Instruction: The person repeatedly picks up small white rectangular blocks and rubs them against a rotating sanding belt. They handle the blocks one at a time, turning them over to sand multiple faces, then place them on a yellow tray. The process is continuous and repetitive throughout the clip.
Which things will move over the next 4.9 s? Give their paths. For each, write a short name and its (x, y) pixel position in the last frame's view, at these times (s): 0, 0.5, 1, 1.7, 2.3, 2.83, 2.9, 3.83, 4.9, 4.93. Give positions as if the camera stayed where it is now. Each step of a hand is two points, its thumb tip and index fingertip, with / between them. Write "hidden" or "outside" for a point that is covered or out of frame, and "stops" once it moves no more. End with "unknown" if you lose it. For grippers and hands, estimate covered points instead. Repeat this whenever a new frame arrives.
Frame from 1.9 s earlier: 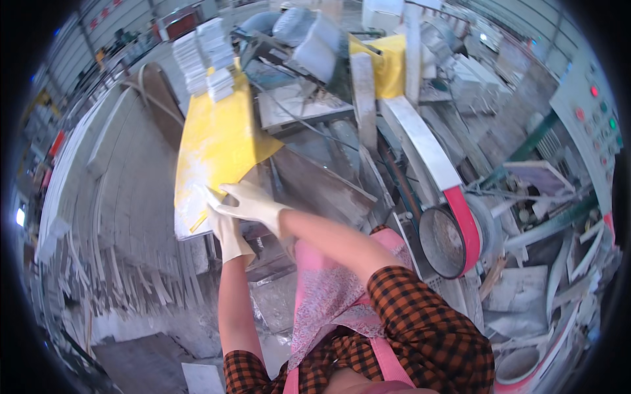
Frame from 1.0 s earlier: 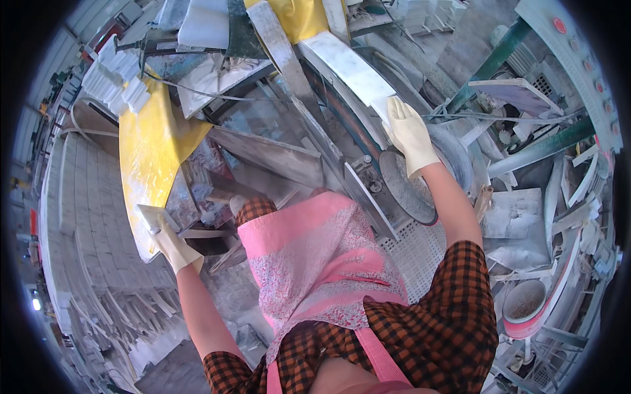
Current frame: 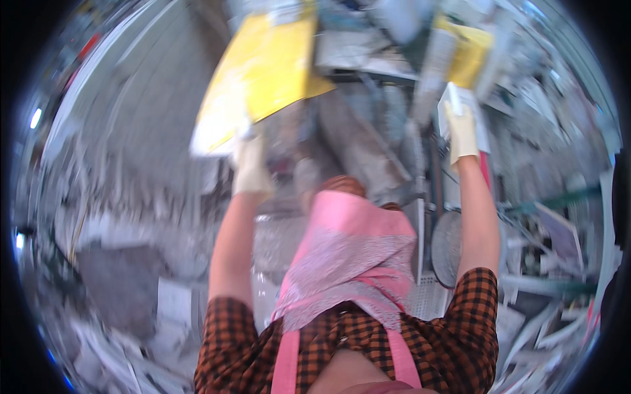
stack of white stone tiles: (242, 122) (252, 122) (257, 119) (234, 122) stops
small batch of white stone tiles: (451, 107) (263, 112) (261, 118) hidden hidden hidden hidden hidden hidden hidden
left hand: (260, 128)/(240, 125) (280, 149)/(242, 120) (272, 131)/(242, 124) (246, 133)/(236, 134) (242, 134)/(230, 139) stops
right hand: (443, 104)/(444, 106) (253, 112)/(256, 108) (277, 141)/(280, 109) (453, 190)/(455, 174) (449, 193)/(450, 189) (447, 199)/(448, 200) stops

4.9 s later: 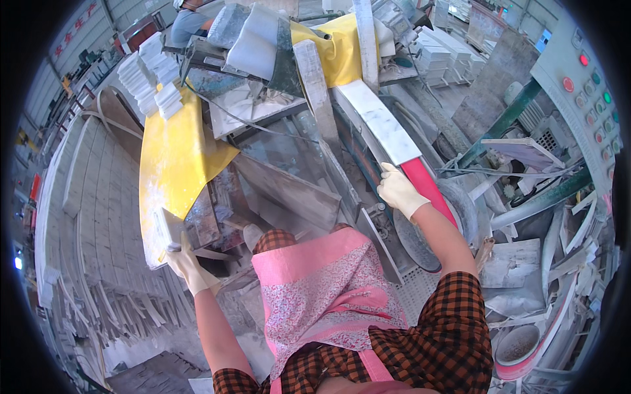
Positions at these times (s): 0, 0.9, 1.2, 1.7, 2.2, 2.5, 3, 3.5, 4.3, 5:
small batch of white stone tiles: (405, 152) (405, 152) (405, 152) (405, 152) (405, 152) (405, 152) (405, 152) (405, 152) (423, 173) (416, 170)
right hand: (386, 192)/(388, 193) (385, 191)/(388, 193) (386, 192)/(388, 193) (386, 192)/(388, 193) (386, 192)/(388, 193) (387, 192)/(388, 192) (386, 191)/(387, 191) (386, 191)/(388, 192) (390, 181)/(385, 175) (409, 183)/(414, 159)

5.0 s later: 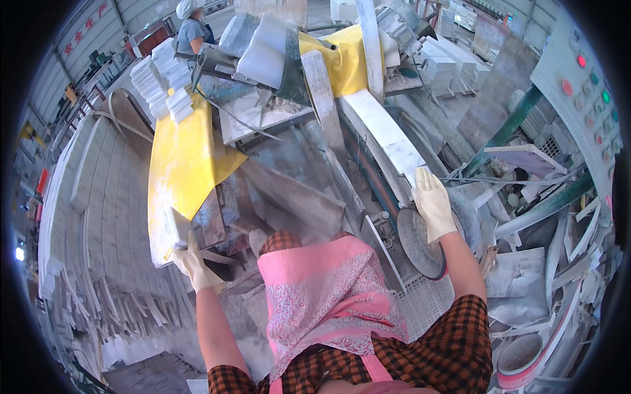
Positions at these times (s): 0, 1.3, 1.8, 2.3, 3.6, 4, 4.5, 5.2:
small batch of white stone tiles: (418, 177) (197, 194) (167, 229) hidden hidden hidden hidden hidden
small batch of white stone tiles: hidden (394, 143) (394, 143) (394, 143) (382, 123) (301, 110) (195, 203) hidden
left hand: (190, 231)/(185, 242) (206, 231)/(186, 234) (208, 228)/(176, 236) (195, 231)/(178, 242) (193, 237)/(176, 245) (203, 229)/(186, 239) (177, 244)/(165, 225) (198, 213)/(180, 216)
right hand: (413, 191)/(417, 168) (245, 155)/(243, 156) (176, 223)/(185, 216) (358, 154)/(355, 144) (383, 133)/(381, 115) (298, 105)/(299, 110) (186, 211)/(193, 202) (202, 236)/(200, 211)

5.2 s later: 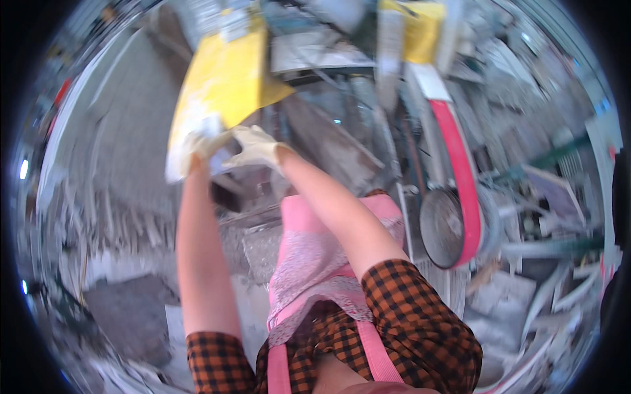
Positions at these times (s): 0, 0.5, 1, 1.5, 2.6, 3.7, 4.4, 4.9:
stack of white stone tiles: (209, 133) (207, 147) (203, 155) (207, 147) (210, 144) (220, 137) (221, 134) (217, 144)
small batch of white stone tiles: (435, 89) (432, 90) (422, 78) (439, 116) (447, 128) (250, 110) (224, 126) hidden
left hand: (230, 134)/(207, 134) (213, 144)/(195, 147) (204, 148)/(182, 152) (212, 140)/(191, 145) (217, 133)/(200, 140) (224, 122)/(208, 134) (218, 127)/(209, 138) (212, 164)/(181, 157)
right hand: (229, 158)/(233, 132) (417, 90)/(427, 85) (408, 71)/(429, 69) (428, 114)/(447, 111) (449, 144)/(455, 124) (255, 94)/(258, 98) (219, 138)/(221, 125) (247, 111)/(239, 115)

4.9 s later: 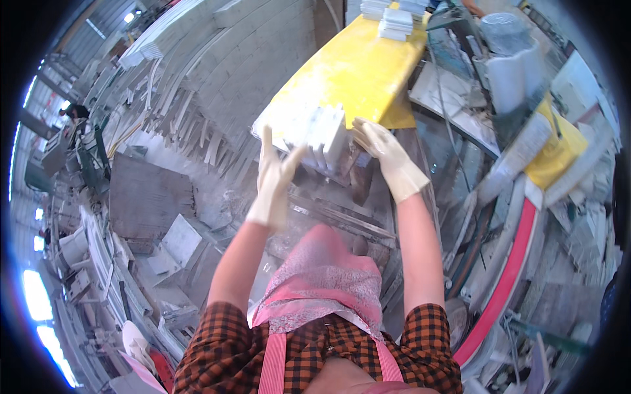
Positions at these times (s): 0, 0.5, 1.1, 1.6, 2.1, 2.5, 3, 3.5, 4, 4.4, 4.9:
stack of white stone tiles: (319, 135) (316, 143) (310, 137) (322, 133) (293, 132) (280, 106) outside (403, 5) stops
left hand: (303, 151)/(279, 122) (342, 174)/(284, 154) (325, 168)/(259, 140) (331, 149)/(287, 120) (293, 125)/(296, 125) (277, 95)/(294, 103) outside/(393, 1) outside/(399, 8) outside/(394, 9) (392, 1)/(391, 15) outside/(379, 3)
right hand: (366, 124)/(356, 119) (325, 99)/(306, 105) (319, 109)/(305, 112) (319, 106)/(307, 112) (346, 108)/(349, 98) (351, 107)/(357, 91) (350, 113)/(356, 96) (348, 109)/(356, 93) (348, 111)/(355, 94) (339, 113)/(350, 96) (341, 112)/(350, 95)

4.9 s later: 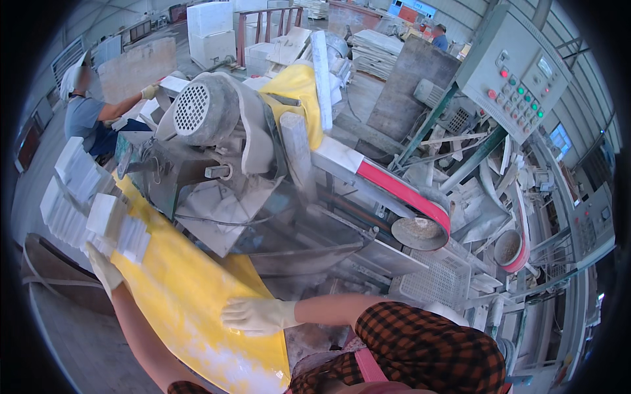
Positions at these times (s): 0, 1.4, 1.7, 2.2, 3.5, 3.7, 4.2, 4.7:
white stone tile: (350, 160) (350, 160) (350, 160) (350, 160) (350, 160) (350, 160) (363, 175) (354, 169)
left hand: (87, 243)/(92, 237) (273, 301)/(272, 311) (276, 298)/(274, 307) (280, 314)/(272, 319) (266, 293)/(265, 300) (262, 293)/(262, 300) stops
right hand: (248, 335)/(228, 324) (351, 211)/(355, 209) (354, 215)/(357, 212) (360, 222)/(362, 218) (351, 199)/(355, 198) (377, 174)/(374, 167) (369, 191)/(359, 169) (359, 180)/(350, 168)

